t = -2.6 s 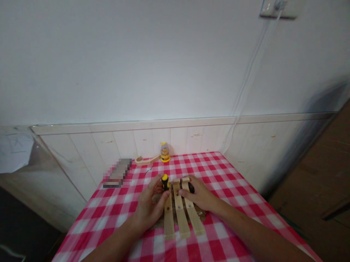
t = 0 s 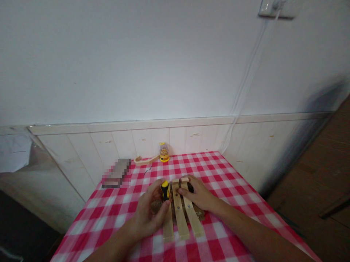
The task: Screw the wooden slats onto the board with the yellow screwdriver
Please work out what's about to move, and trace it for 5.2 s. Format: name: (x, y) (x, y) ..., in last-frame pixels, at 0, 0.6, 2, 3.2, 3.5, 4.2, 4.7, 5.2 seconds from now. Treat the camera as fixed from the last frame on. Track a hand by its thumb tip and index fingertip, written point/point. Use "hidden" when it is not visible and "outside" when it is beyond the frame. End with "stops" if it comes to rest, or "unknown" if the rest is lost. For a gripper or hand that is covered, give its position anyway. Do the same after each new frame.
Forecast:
yellow and black screwdriver: (166, 191) (163, 189) (164, 182) stops
left hand: (166, 199)/(164, 179) (165, 197)/(161, 178) (165, 189)/(164, 175) (166, 190)/(162, 173) stops

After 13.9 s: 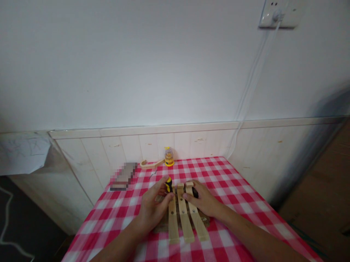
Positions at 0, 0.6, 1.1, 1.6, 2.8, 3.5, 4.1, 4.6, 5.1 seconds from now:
left hand: (169, 191)/(166, 175) (169, 193)/(168, 176) (168, 191)/(166, 174) (168, 191)/(165, 174) (170, 191)/(168, 175) (170, 190)/(168, 172) (163, 177)/(163, 173) (166, 192)/(173, 179) (173, 188)/(176, 186)
right hand: (184, 193)/(184, 190) (183, 193)/(184, 190) (184, 193)/(185, 190) (183, 193)/(184, 190) (184, 192)/(184, 184) (189, 164)/(190, 165) (169, 182)/(166, 177) (176, 184)/(168, 174) (174, 187)/(167, 176)

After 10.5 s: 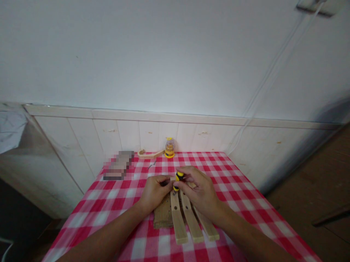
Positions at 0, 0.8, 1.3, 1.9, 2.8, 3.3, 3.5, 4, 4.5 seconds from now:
yellow and black screwdriver: (178, 181) (178, 183) (178, 181) (178, 182) (183, 182) (181, 193) stops
right hand: (176, 179)/(176, 171) (180, 182)/(174, 173) (176, 179)/(176, 171) (179, 181)/(176, 172) (181, 182)/(180, 170) (181, 192)/(177, 179) (183, 194)/(177, 181) (183, 194)/(176, 181) (181, 195)/(179, 183)

